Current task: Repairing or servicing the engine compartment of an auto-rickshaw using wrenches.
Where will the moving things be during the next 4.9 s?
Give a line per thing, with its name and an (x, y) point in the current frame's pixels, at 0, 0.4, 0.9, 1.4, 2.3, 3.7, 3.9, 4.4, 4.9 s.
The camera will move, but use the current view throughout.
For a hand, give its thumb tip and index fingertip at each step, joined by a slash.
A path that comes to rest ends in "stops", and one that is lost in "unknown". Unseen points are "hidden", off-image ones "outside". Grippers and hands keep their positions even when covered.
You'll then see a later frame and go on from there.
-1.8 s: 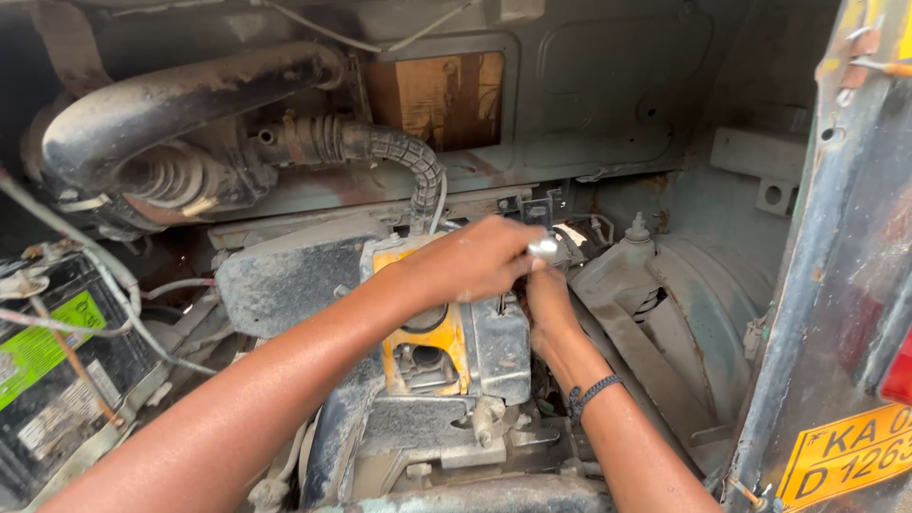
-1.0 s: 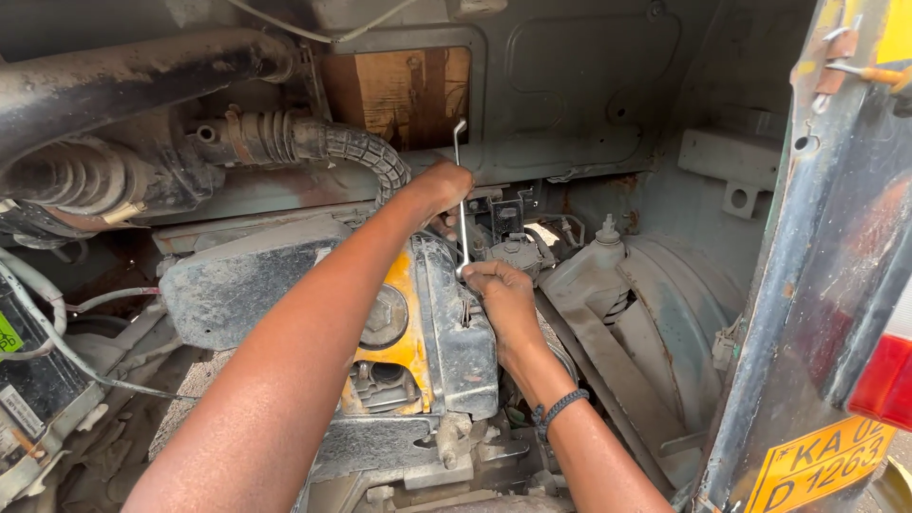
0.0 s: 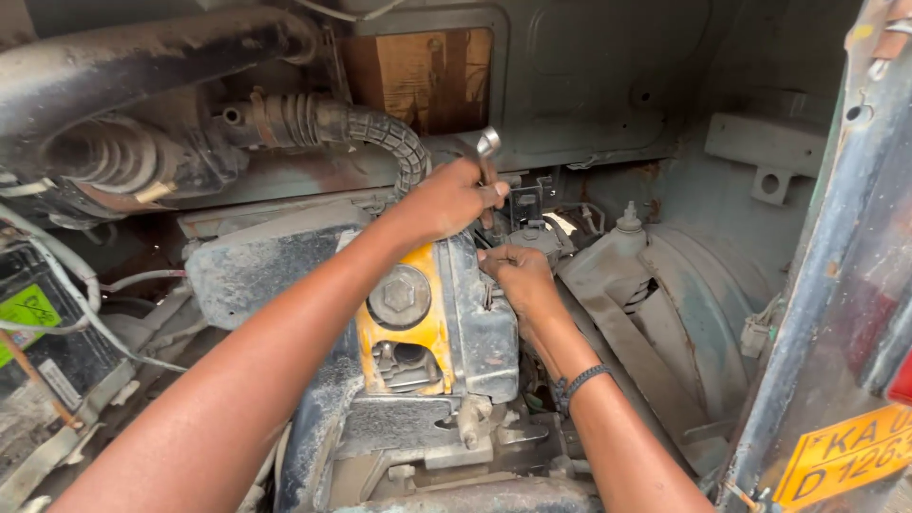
silver ring spanner: (490, 178) (481, 176) (481, 172) (487, 181) (508, 181) (487, 177) stops
left hand: (507, 189)/(498, 200) (501, 183)/(495, 198) (501, 177)/(492, 201) (505, 180)/(492, 207) (514, 203)/(491, 199) (487, 199)/(473, 200) (489, 202)/(473, 205) (483, 208)/(471, 210) (482, 210)/(473, 210)
right hand: (477, 257)/(475, 263) (484, 252)/(474, 257) (480, 253)/(477, 260) (482, 251)/(478, 264) (483, 249)/(481, 258) (487, 255)/(480, 252) (494, 240)/(495, 263) (496, 256)/(488, 252) (486, 258)/(479, 258)

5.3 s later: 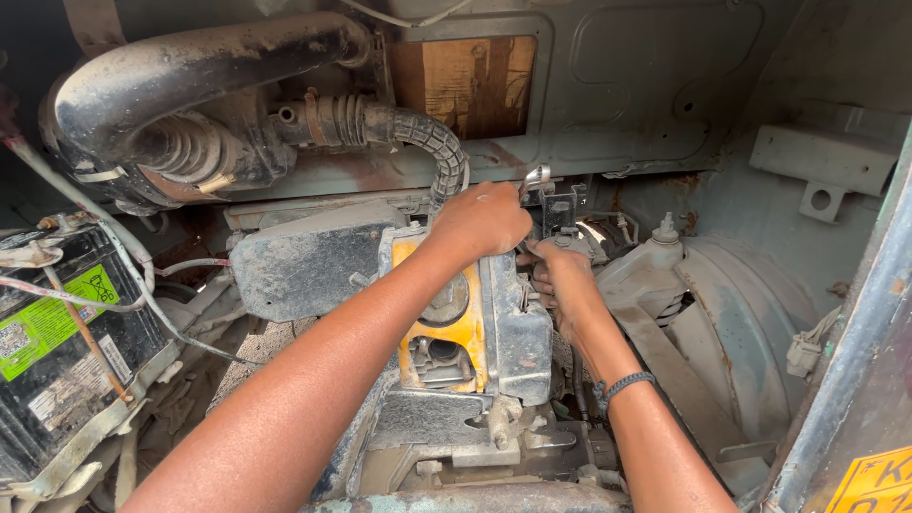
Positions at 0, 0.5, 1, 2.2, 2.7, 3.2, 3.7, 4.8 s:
right hand: (532, 245)/(522, 266) (521, 267)/(510, 256) (518, 256)/(518, 268) (535, 252)/(528, 246) (528, 267)/(524, 260) (520, 262)/(517, 265) (524, 255)/(524, 273) (525, 259)/(521, 272)

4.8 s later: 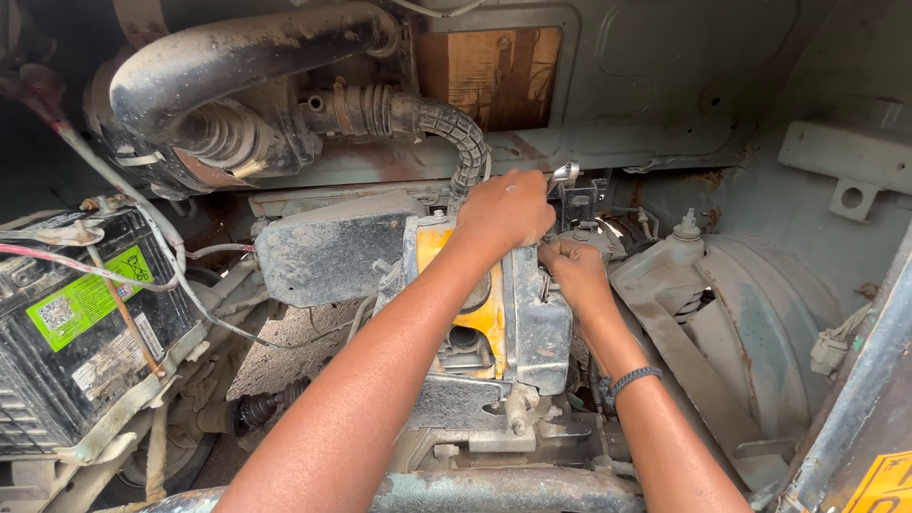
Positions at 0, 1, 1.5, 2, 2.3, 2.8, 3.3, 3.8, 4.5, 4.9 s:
right hand: (540, 252)/(536, 265) (540, 249)/(534, 262) (542, 251)/(532, 251) (541, 251)/(528, 250) (542, 254)/(539, 266) (544, 252)/(534, 250) (548, 246)/(539, 246) (549, 244)/(533, 242) (555, 236)/(540, 244) (544, 240)/(533, 255)

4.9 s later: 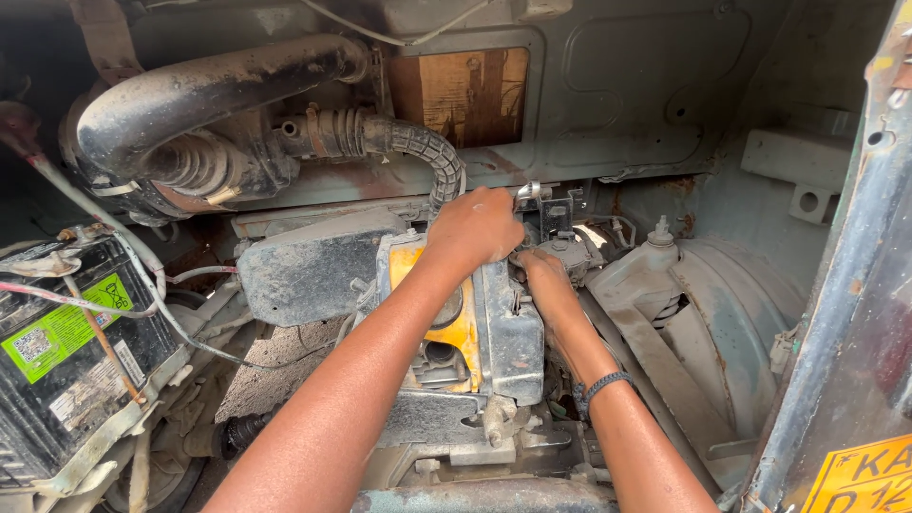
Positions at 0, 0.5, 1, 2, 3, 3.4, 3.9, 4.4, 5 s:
silver ring spanner: (520, 195) (519, 196) (522, 197) (522, 203) (550, 203) (551, 207) (562, 206) (576, 199) (571, 196)
grey metal engine side cover: (512, 335) (512, 335) (512, 335) (512, 335) (525, 341) (523, 331) (521, 335) (541, 335) (554, 334)
left hand: (508, 229)/(500, 223) (505, 228)/(499, 224) (507, 229)/(500, 225) (516, 233)/(507, 220) (537, 222)/(532, 209) (541, 235)/(536, 230) (557, 234)/(548, 231) (556, 231)/(548, 219) (558, 230)/(548, 209)
right hand: (517, 253)/(508, 268) (538, 258)/(528, 260) (510, 257)/(505, 269) (510, 260)/(506, 276) (534, 256)/(531, 256) (539, 257)/(537, 279) (527, 278)/(519, 269) (553, 275)/(540, 283) (567, 293)/(588, 318)

